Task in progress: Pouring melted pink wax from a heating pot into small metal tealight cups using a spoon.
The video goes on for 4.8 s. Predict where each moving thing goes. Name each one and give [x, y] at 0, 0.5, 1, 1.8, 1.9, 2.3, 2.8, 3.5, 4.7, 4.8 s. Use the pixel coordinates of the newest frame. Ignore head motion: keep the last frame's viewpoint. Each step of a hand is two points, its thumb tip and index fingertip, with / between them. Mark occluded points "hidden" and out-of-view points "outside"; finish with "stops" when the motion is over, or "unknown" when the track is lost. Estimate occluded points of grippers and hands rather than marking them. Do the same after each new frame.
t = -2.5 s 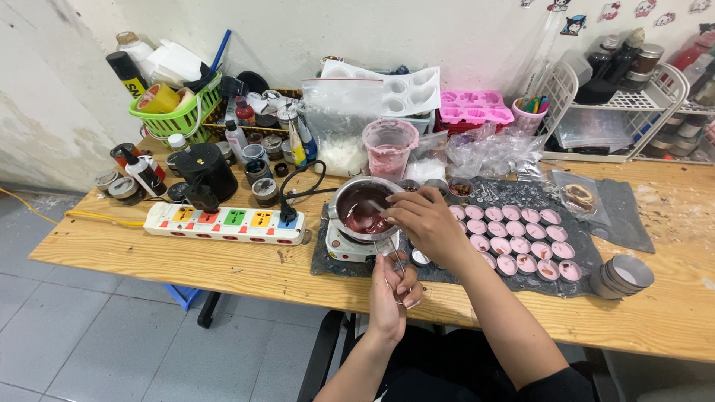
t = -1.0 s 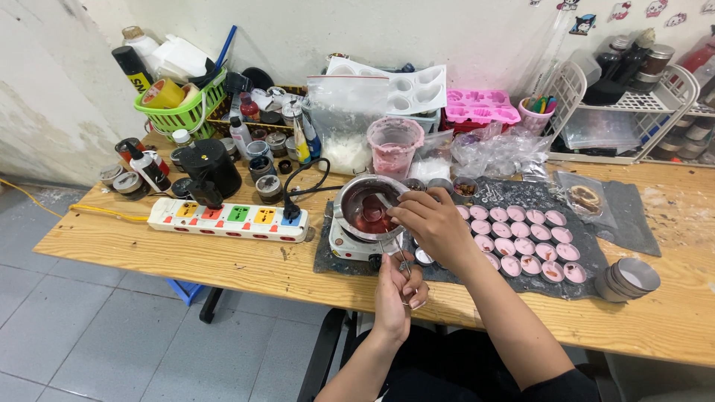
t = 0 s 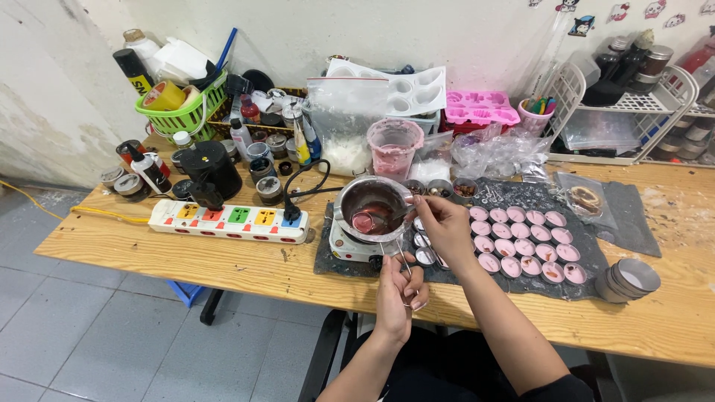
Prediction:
metal tweezers: hidden hidden [442, 202] hidden hidden hidden [376, 205] [417, 223] [454, 252] [454, 253]
right hand: [416, 200]/[408, 200] [421, 240]/[438, 239] [441, 219]/[451, 222] [383, 216]/[401, 217] [383, 215]/[400, 217] [384, 203]/[399, 208] [382, 208]/[401, 202] [428, 234]/[438, 234] [439, 236]/[440, 235] [437, 237]/[440, 236]

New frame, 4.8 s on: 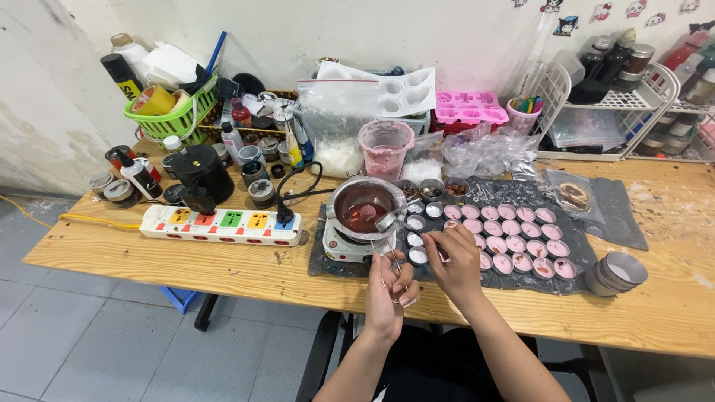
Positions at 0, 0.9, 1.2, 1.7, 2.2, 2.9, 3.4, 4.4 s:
metal spoon: [399, 211] [399, 211] [399, 211] [399, 211] [399, 211] [399, 211] [389, 209] [370, 204]
metal tweezers: [440, 251] [495, 210] hidden hidden hidden hidden hidden hidden
right hand: [424, 236]/[427, 235] [476, 201]/[482, 204] [456, 213]/[466, 216] [443, 212]/[459, 211] [447, 215]/[460, 212] [449, 234]/[463, 241] [403, 213]/[397, 206] [387, 215]/[386, 209]

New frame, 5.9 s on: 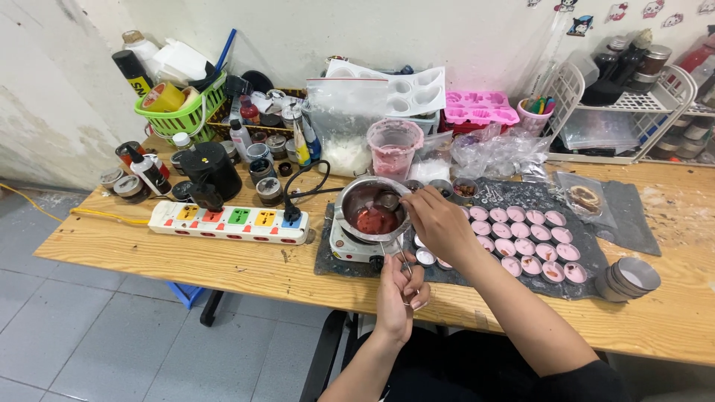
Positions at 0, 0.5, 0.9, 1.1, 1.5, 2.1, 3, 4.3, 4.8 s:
right hand: [407, 207]/[408, 201] [405, 215]/[401, 206] [400, 215]/[393, 202] [411, 214]/[408, 207] [410, 218]/[406, 210] [405, 222]/[400, 212] [403, 212]/[403, 206] [403, 220]/[401, 212] [406, 222]/[400, 210]

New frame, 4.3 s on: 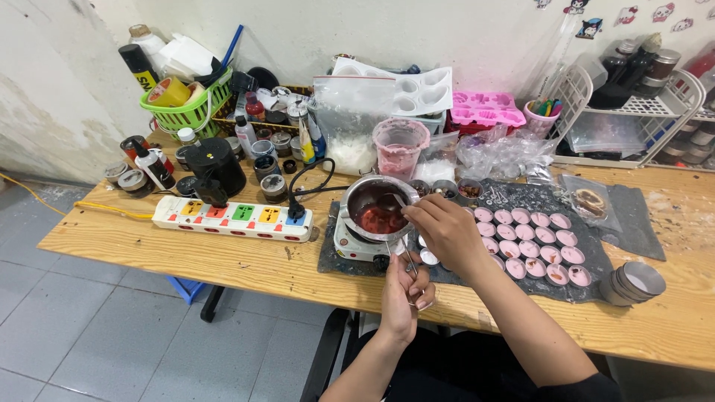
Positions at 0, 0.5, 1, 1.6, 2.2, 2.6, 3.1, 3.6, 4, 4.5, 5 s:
metal spoon: [394, 201] [395, 195] [397, 216] [401, 216] [395, 209] [402, 218] [408, 198] [394, 215] [401, 210] [397, 215] [398, 222]
right hand: [409, 219]/[407, 211] [412, 221]/[406, 209] [420, 200]/[411, 204] [432, 203]/[423, 205] [417, 222]/[412, 214] [423, 204]/[413, 207] [443, 189]/[434, 191] [408, 225]/[402, 217] [420, 216]/[417, 208] [427, 203]/[417, 205] [417, 216]/[413, 216]

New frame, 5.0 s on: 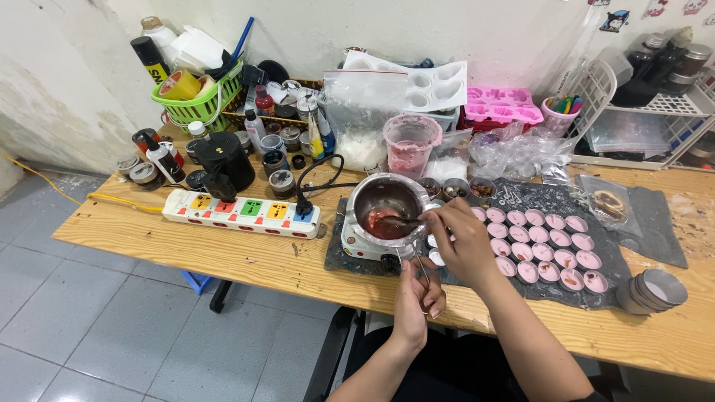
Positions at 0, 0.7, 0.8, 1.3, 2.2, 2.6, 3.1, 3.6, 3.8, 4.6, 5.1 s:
metal spoon: [408, 222] [398, 215] [396, 215] [394, 205] [387, 206] [397, 198] [413, 221] [421, 211] [417, 209] [423, 207] [427, 205]
metal tweezers: hidden hidden hidden hidden hidden hidden hidden [462, 234] [451, 232] [391, 221] [458, 218]
left hand: [401, 262]/[434, 267] [400, 261]/[434, 266] [400, 261]/[435, 266] [410, 256]/[432, 261] [414, 261]/[434, 259] [415, 261]/[433, 260] [416, 262]/[433, 261] [429, 253]/[443, 251] [434, 248]/[445, 247] [432, 247]/[446, 238] [431, 246]/[443, 251]
right hand: [428, 217]/[423, 216] [435, 209]/[424, 209] [430, 215]/[420, 211] [427, 225]/[420, 219] [425, 242]/[417, 231] [437, 226]/[430, 221] [434, 212]/[433, 196] [462, 246]/[478, 244] [467, 237]/[477, 239] [408, 232]/[413, 226] [473, 229]/[476, 228]

